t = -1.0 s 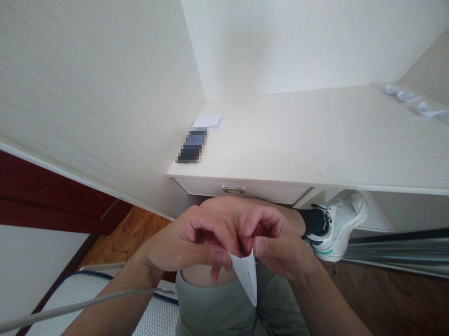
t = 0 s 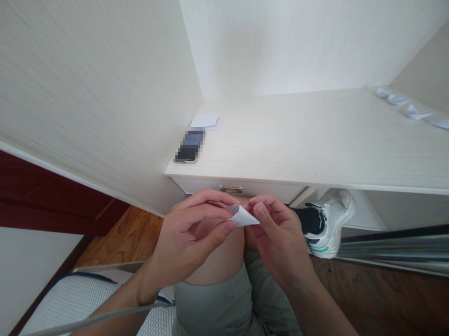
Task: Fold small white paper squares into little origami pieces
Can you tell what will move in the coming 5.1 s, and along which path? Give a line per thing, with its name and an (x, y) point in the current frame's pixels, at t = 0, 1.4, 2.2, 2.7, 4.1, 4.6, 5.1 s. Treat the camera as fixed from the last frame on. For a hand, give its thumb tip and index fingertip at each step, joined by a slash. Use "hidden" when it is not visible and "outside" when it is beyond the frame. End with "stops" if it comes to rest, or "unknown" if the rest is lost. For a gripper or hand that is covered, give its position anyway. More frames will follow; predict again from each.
small folded white origami paper: (243, 217) (225, 229) (222, 223) (217, 218) (224, 182) (220, 186) (223, 189)
left hand: (233, 220)/(237, 223) (228, 244)/(230, 241) (224, 229)/(221, 234) (219, 218)/(212, 207) (229, 202)/(215, 180) (217, 197)/(219, 175) (215, 199)/(223, 184)
right hand: (257, 202)/(252, 204) (238, 232)/(226, 240) (224, 229)/(220, 219) (218, 210)/(216, 215) (227, 181)/(233, 190) (218, 193)/(224, 200) (224, 198)/(226, 209)

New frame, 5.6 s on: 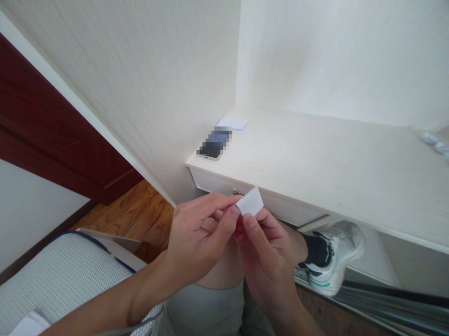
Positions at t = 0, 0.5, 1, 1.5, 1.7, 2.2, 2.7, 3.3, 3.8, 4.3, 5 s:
small folded white origami paper: (250, 203) (248, 213) (249, 218) (242, 219) (239, 222) (241, 252) (245, 262) (238, 237) (230, 217) (236, 209) (262, 202)
left hand: (236, 207)/(248, 202) (242, 215)/(250, 214) (244, 215)/(251, 227) (247, 218)/(250, 234) (245, 218)/(246, 242) (240, 259)/(265, 246) (244, 269)/(248, 268) (234, 229)/(235, 231) (240, 210)/(234, 221) (239, 211)/(230, 223) (258, 205)/(242, 219)
right hand: (246, 212)/(241, 219) (240, 220)/(234, 223) (242, 229)/(235, 235) (235, 229)/(234, 251) (232, 232)/(231, 252) (247, 248)/(234, 259) (248, 254)/(232, 255) (236, 244)/(240, 264) (236, 221)/(234, 235) (239, 216)/(233, 226) (264, 209)/(256, 223)

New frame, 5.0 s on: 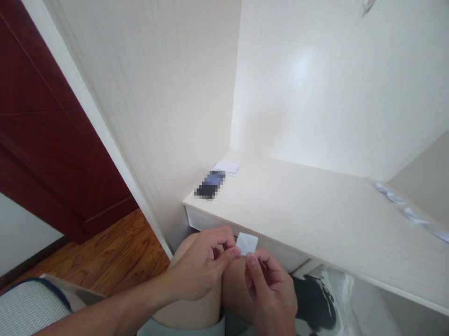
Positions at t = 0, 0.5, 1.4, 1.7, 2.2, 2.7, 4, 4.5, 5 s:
small folded white origami paper: (246, 245) (265, 262) (275, 226) (263, 218) (259, 217) (257, 214) (257, 214) (257, 213) (254, 212)
left hand: (243, 247)/(229, 261) (275, 277)/(255, 281) (273, 228)/(277, 225) (261, 224)/(265, 224) (258, 216)/(259, 218) (255, 215)/(258, 216) (250, 211)/(253, 212) (252, 210)/(254, 212) (251, 206)/(255, 209)
right hand: (248, 251)/(242, 266) (268, 276)/(256, 287) (277, 225)/(286, 237) (271, 221)/(267, 215) (262, 220)/(265, 225) (265, 213)/(265, 224) (264, 209)/(262, 214) (262, 208)/(260, 215) (261, 207)/(257, 214)

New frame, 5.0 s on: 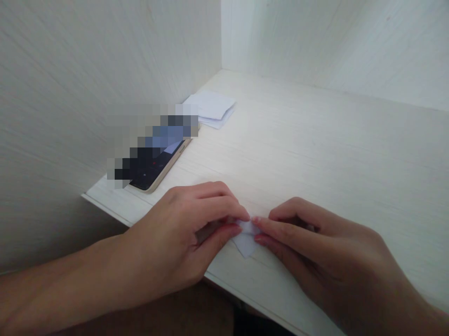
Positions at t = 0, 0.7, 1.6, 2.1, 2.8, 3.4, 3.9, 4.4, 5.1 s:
small folded white origami paper: (246, 237) (245, 234) (246, 235) (245, 233) (245, 241) (237, 246) (237, 242) (245, 238) (269, 232)
left hand: (240, 222)/(249, 230) (229, 217)/(236, 210) (215, 228)/(244, 238) (222, 235)/(242, 246) (220, 229)/(248, 240) (212, 240)/(236, 249) unknown
right hand: (269, 227)/(254, 238) (268, 225)/(259, 241) (271, 229)/(245, 238) (268, 231)/(252, 243) (259, 229)/(247, 245) (260, 246)/(246, 259) (254, 252)/(247, 261) (258, 237)/(242, 242) (283, 227)/(274, 239)

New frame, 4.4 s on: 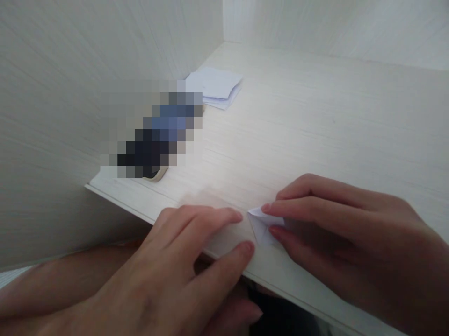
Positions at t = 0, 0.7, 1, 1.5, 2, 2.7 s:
small folded white origami paper: (265, 225) (298, 218) (301, 214) (319, 223) (313, 228) (305, 227)
right hand: (278, 223)/(261, 228) (315, 212)/(309, 225) (328, 232)/(317, 253) (340, 280)/(322, 290) (328, 269)/(331, 316) (326, 247)/(319, 278)

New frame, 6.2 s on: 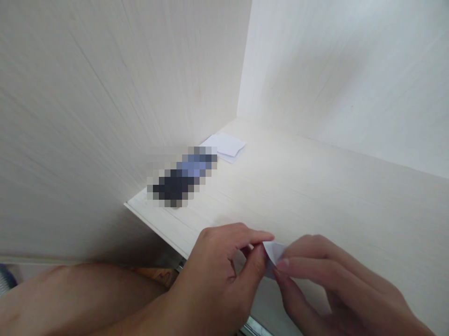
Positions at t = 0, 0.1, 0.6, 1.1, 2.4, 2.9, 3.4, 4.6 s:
small folded white origami paper: (274, 256) (266, 256) (259, 259) (259, 262) (255, 263) (257, 263) (254, 264) (296, 243)
left hand: (264, 246)/(281, 241) (256, 250)/(278, 240) (245, 261)/(254, 277) (251, 260)/(259, 269) (236, 284)/(258, 266) (230, 294)/(249, 263) (222, 266)/(239, 256) (298, 253)/(311, 254)
right hand: (285, 273)/(272, 278) (280, 261)/(271, 275) (276, 262)/(267, 274) (269, 255)/(261, 269) (271, 280)/(259, 274) (275, 285)/(254, 261) (283, 285)/(267, 266) (312, 252)/(302, 249)

